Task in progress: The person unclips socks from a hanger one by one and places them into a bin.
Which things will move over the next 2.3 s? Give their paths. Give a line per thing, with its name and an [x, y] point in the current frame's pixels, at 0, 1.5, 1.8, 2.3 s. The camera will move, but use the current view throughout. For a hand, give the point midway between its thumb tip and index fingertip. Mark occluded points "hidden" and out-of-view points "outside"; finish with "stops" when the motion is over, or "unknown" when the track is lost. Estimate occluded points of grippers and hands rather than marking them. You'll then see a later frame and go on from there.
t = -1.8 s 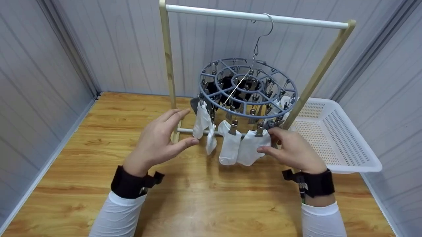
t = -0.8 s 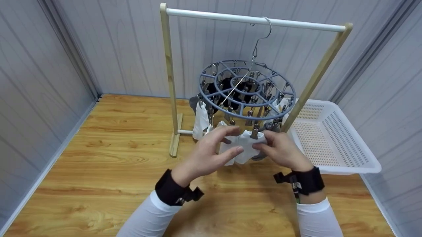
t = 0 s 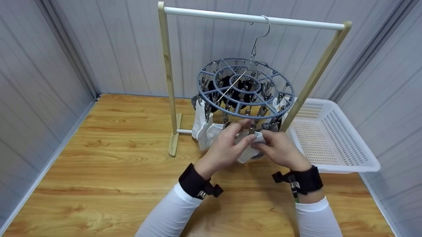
white sock: [251, 151] [250, 154] [251, 155] [262, 152]
right hand: [251, 144] [253, 140] [253, 141] [264, 138]

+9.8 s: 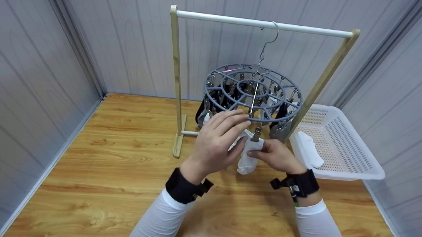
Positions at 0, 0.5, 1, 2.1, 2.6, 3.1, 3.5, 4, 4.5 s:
white sock: [249, 155] [249, 160] [252, 161] [250, 160] [251, 161] [251, 161] [253, 161] [257, 161] [265, 158]
left hand: [246, 128] [252, 137] [257, 136] [254, 135] stops
right hand: [245, 151] [244, 150] [250, 155] [244, 153] [244, 153] [247, 156] [250, 156] [253, 156] [259, 155]

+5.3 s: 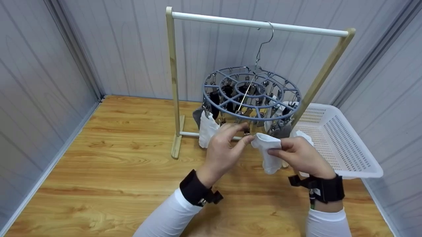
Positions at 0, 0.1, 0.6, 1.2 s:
white sock: [269, 153] [270, 152] [272, 152] [291, 148]
left hand: [248, 130] [248, 129] [239, 122] [233, 115]
right hand: [265, 150] [265, 150] [270, 150] [293, 141]

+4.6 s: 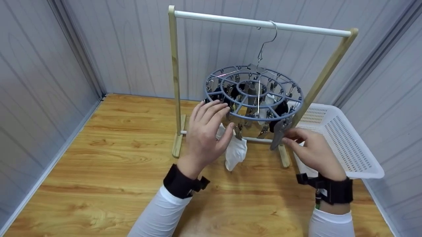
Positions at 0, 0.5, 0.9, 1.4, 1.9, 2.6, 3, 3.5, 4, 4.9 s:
white sock: [235, 152] [235, 152] [235, 152] [242, 151] [240, 154] [243, 158] [245, 158] [243, 158] stops
left hand: [229, 114] [233, 117] [233, 117] [234, 117] [234, 117] [245, 130] [249, 130] [248, 129] [247, 131] [246, 132]
right hand: [280, 136] [257, 150] [240, 158] [236, 150] stops

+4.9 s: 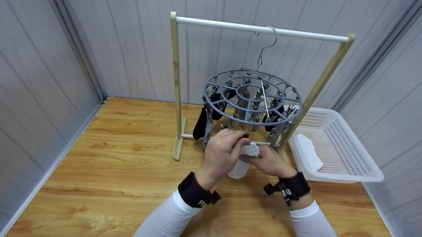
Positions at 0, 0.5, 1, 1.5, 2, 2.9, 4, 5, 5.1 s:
white sock: [242, 163] [242, 163] [242, 163] [242, 164] [243, 162] [256, 155] [317, 143] [309, 146] [308, 149]
left hand: [246, 135] [245, 134] [246, 134] [247, 131] [242, 124] unknown
right hand: [236, 152] [237, 152] [237, 152] [237, 152] [238, 152] [254, 150] [315, 137] [312, 144] [316, 140]

